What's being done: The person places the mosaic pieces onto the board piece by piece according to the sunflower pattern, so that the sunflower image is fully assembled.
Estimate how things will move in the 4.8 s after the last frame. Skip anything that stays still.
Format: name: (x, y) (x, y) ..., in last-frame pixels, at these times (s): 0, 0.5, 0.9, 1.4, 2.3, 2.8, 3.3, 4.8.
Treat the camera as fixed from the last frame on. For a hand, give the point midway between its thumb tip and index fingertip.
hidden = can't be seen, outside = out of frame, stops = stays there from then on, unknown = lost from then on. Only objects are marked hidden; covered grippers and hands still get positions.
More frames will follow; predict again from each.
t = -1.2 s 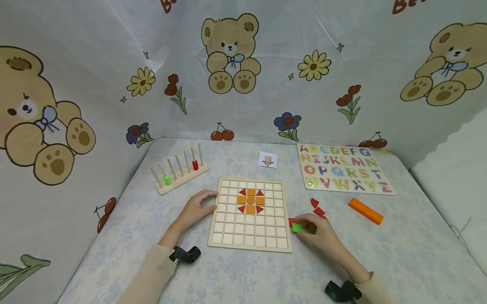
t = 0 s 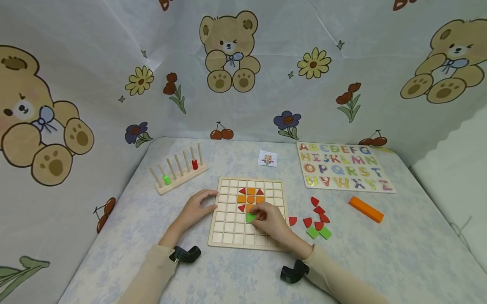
green square tile: (313, 232) (313, 232) (313, 232) (304, 235) (249, 228) stops
green square tile: (326, 233) (326, 233) (326, 233) (326, 233) (326, 233) (326, 233) (326, 231) (250, 239)
right hand: (254, 219) (296, 226) (315, 234) (305, 233) (249, 230) (255, 227) (316, 226) (253, 241)

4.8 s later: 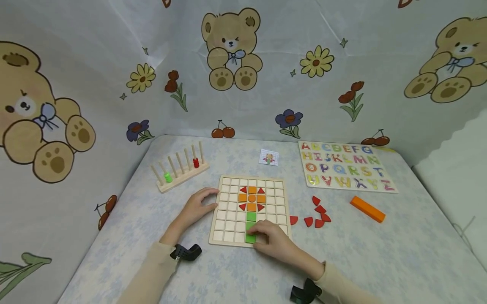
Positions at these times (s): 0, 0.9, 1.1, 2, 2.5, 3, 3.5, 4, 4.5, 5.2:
red quarter-circle tile: (294, 220) (293, 221) (294, 221) (262, 226) stops
red quarter-circle tile: (308, 221) (308, 221) (308, 221) (308, 221) (308, 221) (310, 221) (302, 220) (297, 219) (263, 218) (262, 218)
right hand: (254, 240) (293, 219) (293, 220) (260, 226) (263, 226) (307, 217) (307, 220) (297, 218) (265, 216) (273, 215)

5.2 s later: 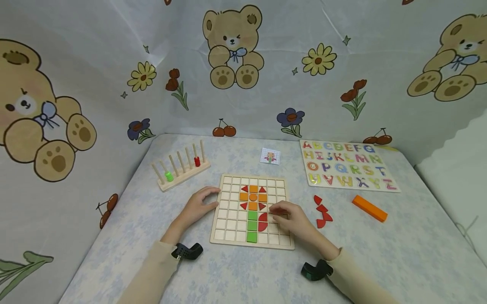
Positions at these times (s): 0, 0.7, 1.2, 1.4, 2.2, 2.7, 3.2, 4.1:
red quarter-circle tile: (320, 224) (318, 222) (311, 220) (310, 220) (272, 217) stops
red quarter-circle tile: (317, 200) (317, 200) (317, 200) (317, 200) (317, 200) (317, 200) (318, 200) (297, 205)
right hand: (274, 215) (318, 223) (312, 221) (310, 221) (272, 216) (279, 211) (316, 199) (302, 205)

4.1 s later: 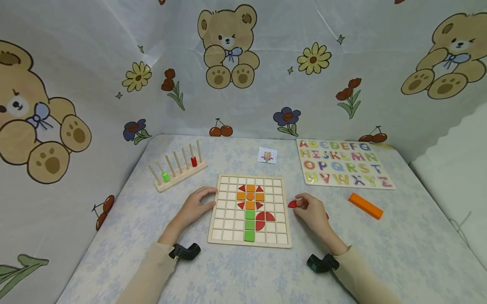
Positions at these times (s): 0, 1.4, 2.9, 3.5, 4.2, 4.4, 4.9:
red quarter-circle tile: (294, 203) (243, 209) (230, 215) stops
red quarter-circle tile: (318, 205) (318, 205) (317, 206) (316, 202) (306, 205) (288, 205) (242, 213)
right hand: (299, 203) (245, 207) (309, 203) (317, 203) (305, 204) (287, 204) (240, 213)

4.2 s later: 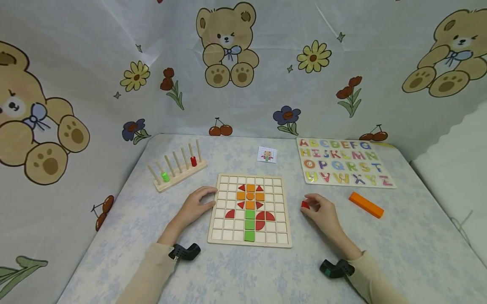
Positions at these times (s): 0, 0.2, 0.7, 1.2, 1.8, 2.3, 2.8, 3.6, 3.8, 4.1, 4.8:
red quarter-circle tile: (306, 204) (289, 205) (241, 213) stops
red quarter-circle tile: (323, 213) (323, 213) (323, 213) (323, 213) (321, 212) (319, 211) (319, 214) (306, 214) (305, 214) (304, 214) (295, 214)
right hand: (305, 203) (287, 203) (240, 213) (240, 213) (308, 209) (320, 211) (317, 211) (309, 214) (306, 214) (305, 213) (300, 215)

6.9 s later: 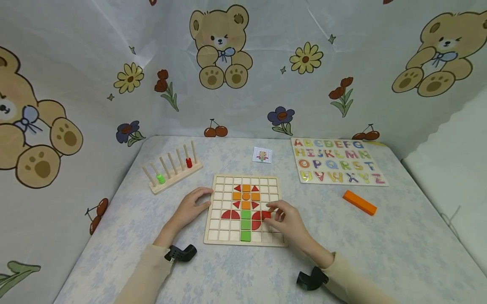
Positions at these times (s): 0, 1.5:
red quarter-circle tile: (266, 215) (236, 223)
right hand: (269, 214) (235, 225)

